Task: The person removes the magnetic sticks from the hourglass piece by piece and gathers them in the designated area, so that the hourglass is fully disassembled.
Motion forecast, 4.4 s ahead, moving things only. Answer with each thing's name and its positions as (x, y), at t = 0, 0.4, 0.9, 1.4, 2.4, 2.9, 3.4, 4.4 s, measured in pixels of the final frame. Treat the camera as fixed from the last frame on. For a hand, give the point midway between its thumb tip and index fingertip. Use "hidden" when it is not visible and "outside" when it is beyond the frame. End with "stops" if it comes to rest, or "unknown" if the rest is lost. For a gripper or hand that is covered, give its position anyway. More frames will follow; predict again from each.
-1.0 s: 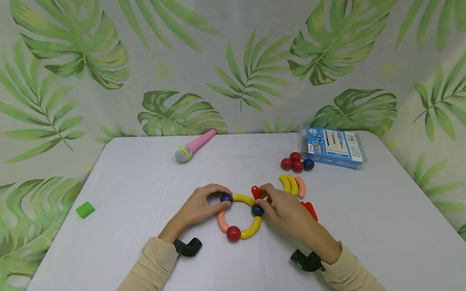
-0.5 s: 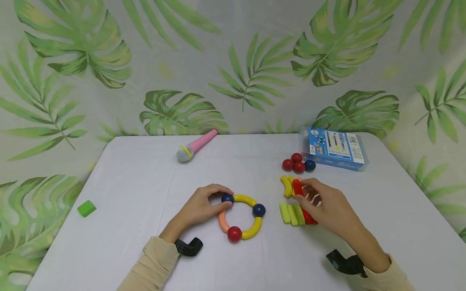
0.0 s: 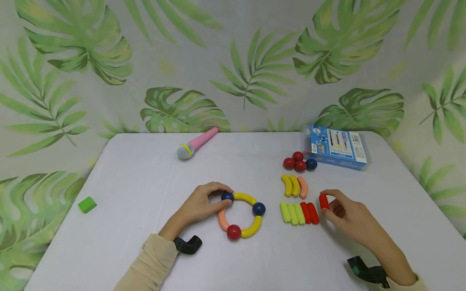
short red magnetic stick: (324, 202) (319, 212) stops
blue magnetic ball: (258, 209) (258, 209) (258, 209) (258, 209) (257, 212) (261, 206) (302, 169) (324, 164)
right hand: (323, 204) (317, 208) (318, 208) (297, 200) (258, 214) (261, 208) (303, 172) (328, 165)

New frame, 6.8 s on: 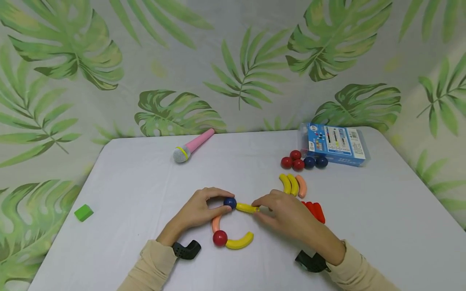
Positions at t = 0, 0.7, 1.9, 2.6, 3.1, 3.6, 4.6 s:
curved yellow magnetic stick: (248, 209) (265, 195) (312, 179) (310, 184) stops
curved yellow magnetic stick: (241, 242) (241, 242) (241, 242) (241, 242) (241, 242) (241, 242) (249, 253)
right hand: (256, 211) (275, 194) (322, 187) (314, 187) (313, 189) (273, 207) (252, 250)

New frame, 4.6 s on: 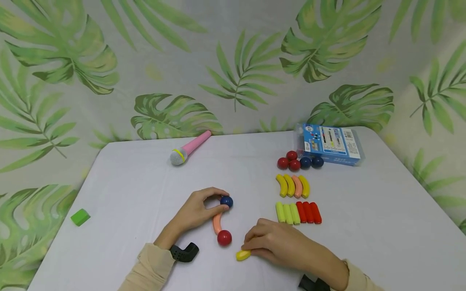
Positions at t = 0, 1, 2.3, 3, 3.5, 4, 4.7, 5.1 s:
curved yellow magnetic stick: (245, 255) (256, 246) (314, 182) (313, 186) stops
blue magnetic ball: (226, 202) (227, 202) (226, 202) (227, 202) (228, 204) (237, 209) (239, 213) (246, 206)
red magnetic ball: (224, 238) (224, 238) (224, 238) (224, 238) (220, 239) (215, 238) (209, 232) (213, 230)
curved pink magnetic stick: (217, 221) (217, 221) (217, 221) (217, 221) (216, 221) (220, 218) (221, 215) (224, 215)
left hand: (232, 202) (232, 201) (232, 202) (231, 202) (233, 203) (234, 207) (233, 212) (233, 212)
right hand: (250, 251) (251, 247) (311, 183) (311, 186) (305, 182) (254, 206) (241, 214) (248, 207)

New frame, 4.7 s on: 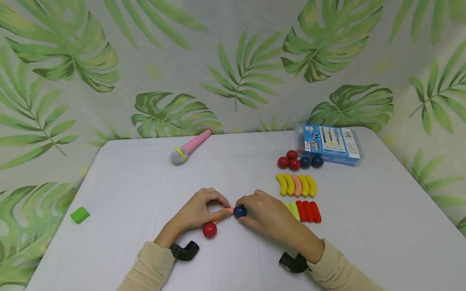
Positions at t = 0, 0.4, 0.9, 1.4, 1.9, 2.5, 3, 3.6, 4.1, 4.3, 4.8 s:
blue magnetic ball: (240, 212) (247, 205) (282, 177) (316, 160) (331, 162) stops
red magnetic ball: (210, 230) (213, 228) (215, 228) (218, 230) (230, 231) (230, 231) (231, 231) (232, 231) (239, 227) (239, 226) (238, 232)
right hand: (241, 213) (248, 206) (283, 179) (317, 161) (332, 160) (332, 164) (332, 162) (290, 172) (250, 215) (242, 225) (239, 231)

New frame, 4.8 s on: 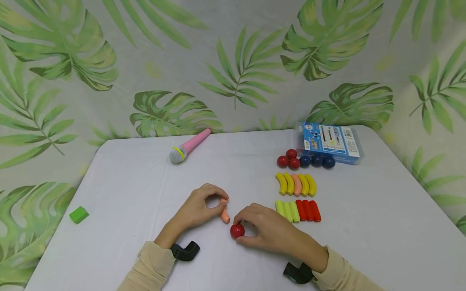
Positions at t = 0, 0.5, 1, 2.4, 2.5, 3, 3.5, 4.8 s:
red magnetic ball: (237, 231) (240, 228) (271, 187) (342, 163) stops
curved pink magnetic stick: (224, 212) (224, 212) (224, 211) (224, 212) (225, 211) (225, 211) (224, 211) (235, 218)
right hand: (239, 231) (243, 227) (274, 189) (345, 163) (345, 163) (344, 161) (309, 166) (245, 217)

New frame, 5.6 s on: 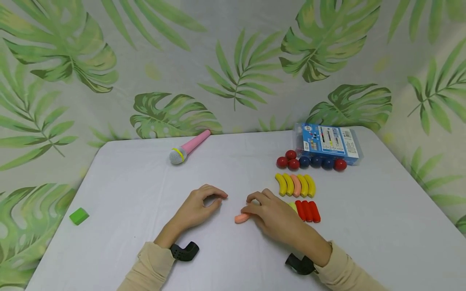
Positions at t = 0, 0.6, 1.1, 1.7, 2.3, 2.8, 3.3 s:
curved pink magnetic stick: (244, 217) (245, 217) (245, 215) (256, 209) (304, 181) (322, 185) (319, 186)
right hand: (249, 213) (244, 217) (244, 214) (253, 209) (301, 183) (317, 185) (316, 186)

